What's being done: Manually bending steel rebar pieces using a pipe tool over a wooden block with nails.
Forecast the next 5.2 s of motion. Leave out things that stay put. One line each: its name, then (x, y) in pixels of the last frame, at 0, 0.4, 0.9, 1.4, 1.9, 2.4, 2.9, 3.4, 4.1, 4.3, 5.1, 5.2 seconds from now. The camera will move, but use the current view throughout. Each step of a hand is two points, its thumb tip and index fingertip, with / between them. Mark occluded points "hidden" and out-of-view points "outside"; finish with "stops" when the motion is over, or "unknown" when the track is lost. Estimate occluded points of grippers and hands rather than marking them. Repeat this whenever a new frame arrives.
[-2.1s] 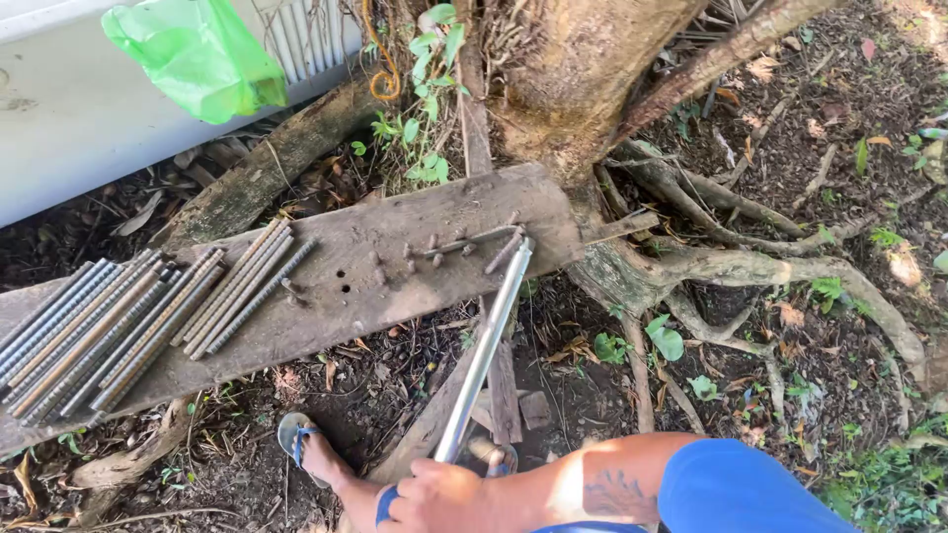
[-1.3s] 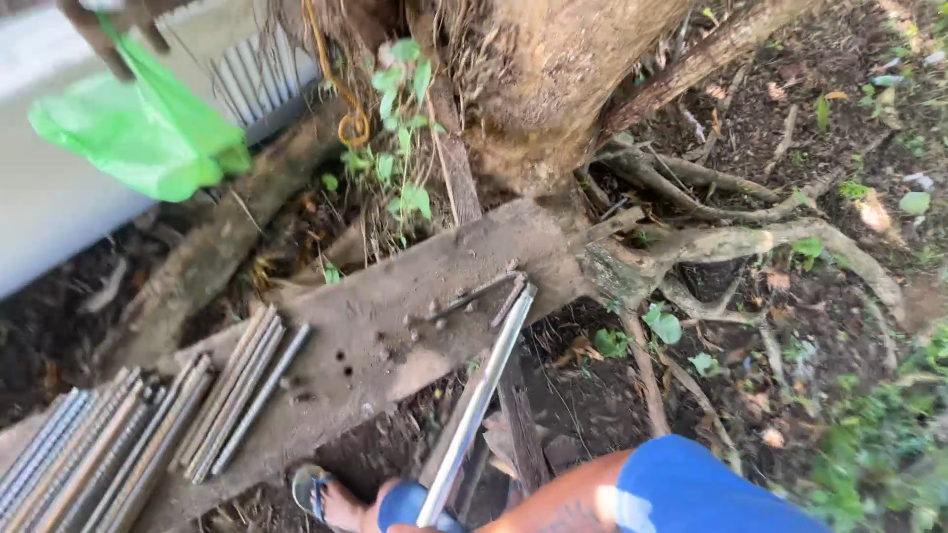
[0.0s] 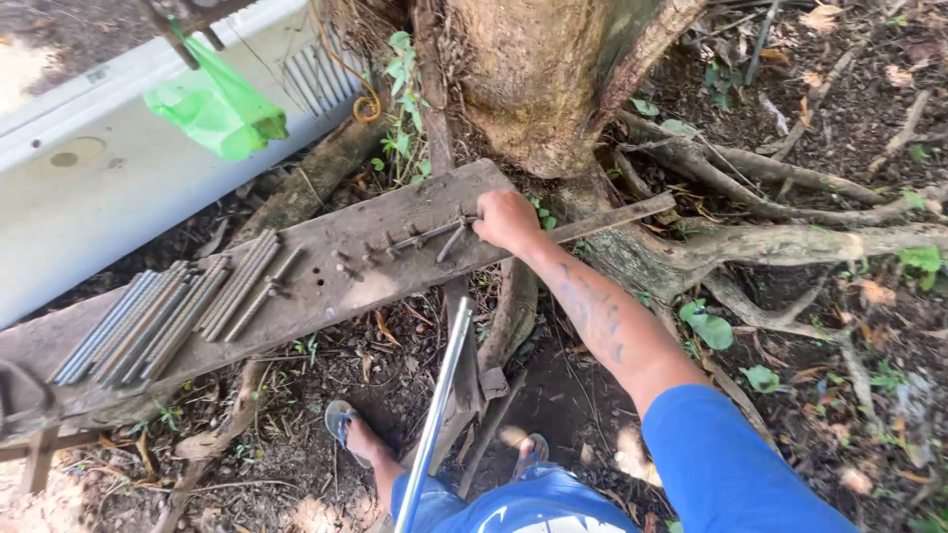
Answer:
shiny steel pipe: hidden hidden (440, 422) (440, 419) (440, 420) (443, 417) (442, 422) (438, 423) (440, 420) (436, 420) (593, 248) (622, 271)
short rebar piece with hooked end: (432, 232) (531, 173) (458, 215) (456, 216) (459, 216) (456, 214) (458, 220) (421, 228) (422, 233) (435, 225) (452, 224) (452, 223)
right hand: (479, 221)/(487, 216) (545, 167)/(553, 164) (404, 239)/(415, 233) (494, 212)/(490, 205) (501, 209)/(491, 199) (499, 208)/(490, 198) (498, 212)/(489, 203) (430, 237)/(425, 228) (431, 231)/(432, 226) (459, 212)/(459, 209) (603, 297)/(608, 285) (615, 287)/(619, 265)

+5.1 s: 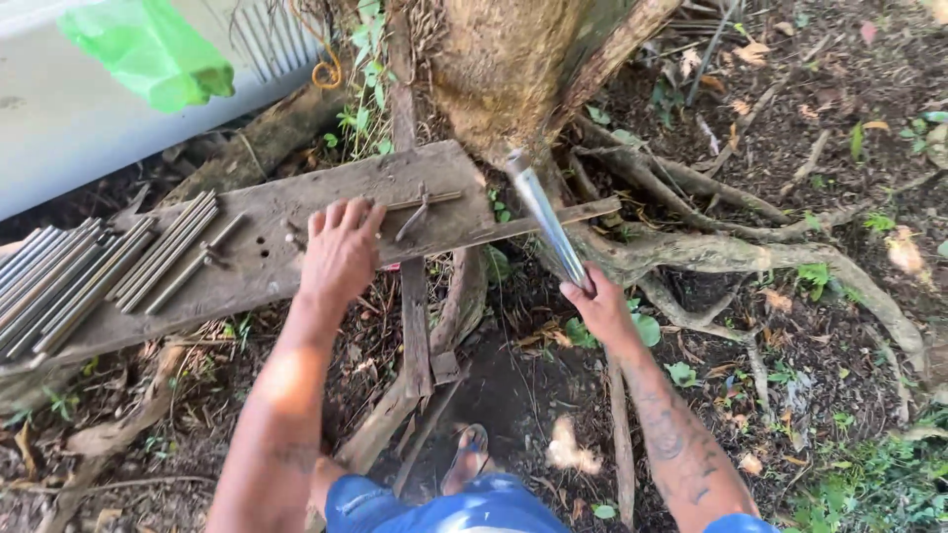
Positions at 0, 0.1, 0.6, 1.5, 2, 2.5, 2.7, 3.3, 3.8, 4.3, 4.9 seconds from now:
shiny steel pipe: (557, 237) (583, 261) (596, 228) (596, 214) (595, 212) (583, 220) (580, 216) (584, 212) (592, 200) (576, 196) (574, 193)
left hand: (378, 249)/(380, 207) (378, 237)/(385, 191) (371, 244)/(394, 196) (391, 223)/(393, 212) (390, 214)/(399, 203) (397, 212)/(400, 206) (399, 213)/(403, 204) stops
right hand: (564, 286)/(569, 274) (576, 276)/(580, 255) (576, 240)/(574, 213) (585, 224)/(574, 203) (585, 221)/(572, 202) (580, 233)/(570, 211) (578, 231)/(568, 208) (584, 226)/(571, 202) (589, 212)/(571, 193) (571, 206)/(553, 191) (569, 201)/(549, 188)

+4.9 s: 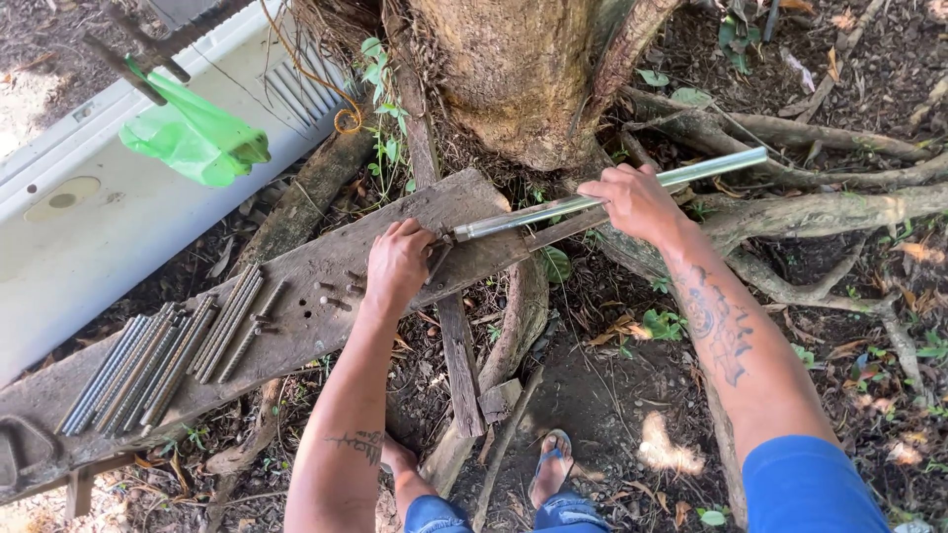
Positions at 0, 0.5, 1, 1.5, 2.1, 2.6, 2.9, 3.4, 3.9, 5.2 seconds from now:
shiny steel pipe: (610, 194) (621, 202) (623, 202) (628, 195) (617, 198) (634, 200) (631, 201) (623, 201) (626, 201) (632, 209)
short rebar piece with hooked end: (441, 240) (443, 244) (440, 241) (436, 244) (430, 248) (437, 243) (436, 240) (433, 238) (434, 234) (437, 219)
left hand: (424, 246)/(433, 239) (408, 247)/(411, 226) (414, 291)/(385, 201) (405, 302)/(387, 204) (413, 302)/(387, 205) (413, 297)/(389, 199) (413, 293)/(389, 198) (412, 294)/(389, 195) (412, 284)/(399, 188) (416, 272)/(400, 178)
right hand: (606, 203)/(581, 193) (625, 210)/(626, 200) (676, 199)/(688, 194) (683, 187)/(693, 187) (674, 187)/(681, 185) (689, 200)/(704, 195) (685, 205)/(702, 198) (678, 203)/(688, 193) (691, 200)/(694, 198) (699, 234)/(717, 228)

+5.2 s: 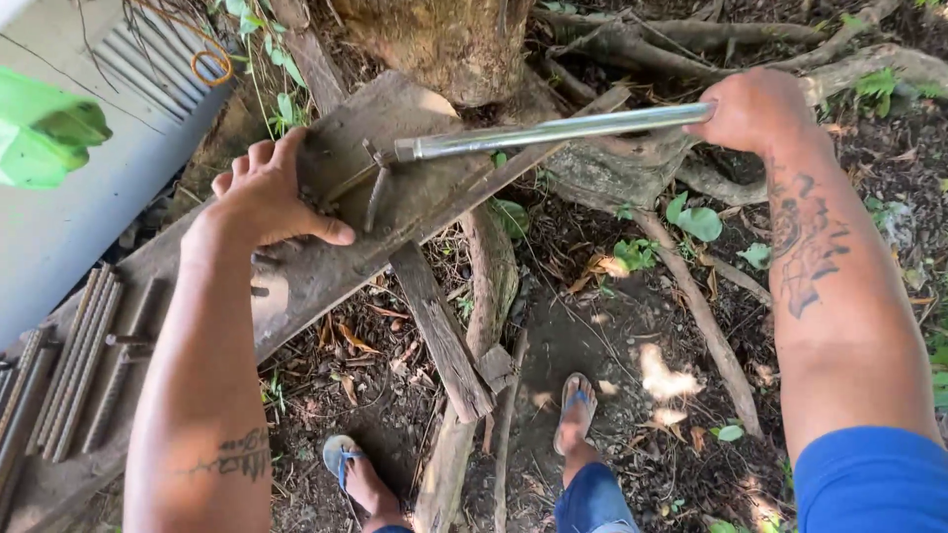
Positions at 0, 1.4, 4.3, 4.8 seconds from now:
shiny steel pipe: (600, 124) (563, 323) hidden (356, 461)
short rebar piece with hooked end: (360, 176) (361, 240) (327, 263) (327, 263)
left hand: (347, 252)/(293, 126) (352, 311)/(298, 193) (388, 314)/(324, 200) (378, 509)/(399, 462)
right hand: (688, 133)/(705, 122) (674, 425)/(697, 440) unknown

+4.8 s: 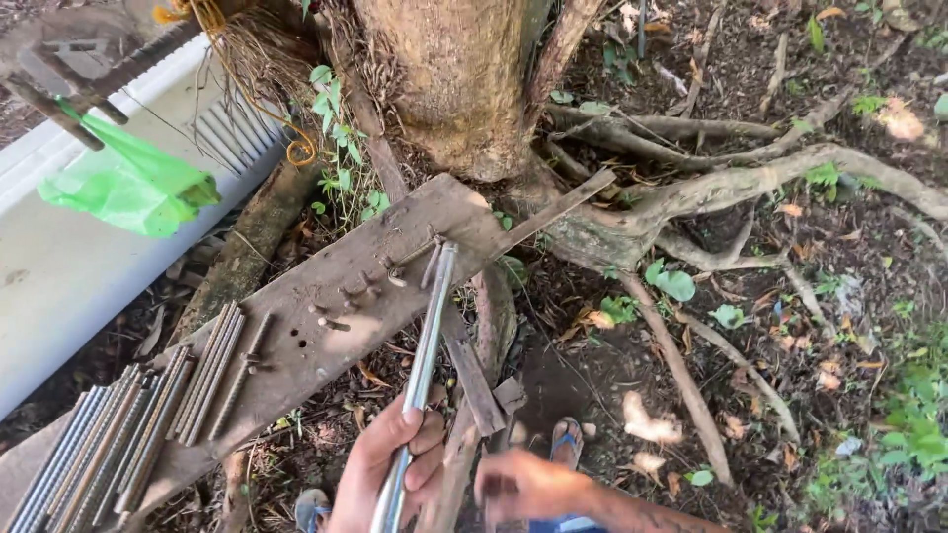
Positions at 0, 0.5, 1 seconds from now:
shiny steel pipe: (416, 392) (410, 411) (406, 465)
short rebar piece with hooked end: (418, 253) (412, 273) (400, 332)
left hand: (434, 423)/(444, 400) (426, 485)/(407, 448) outside/(398, 508)
right hand: (493, 508)/(492, 502) (472, 243)/(468, 245) (442, 226)/(439, 225)

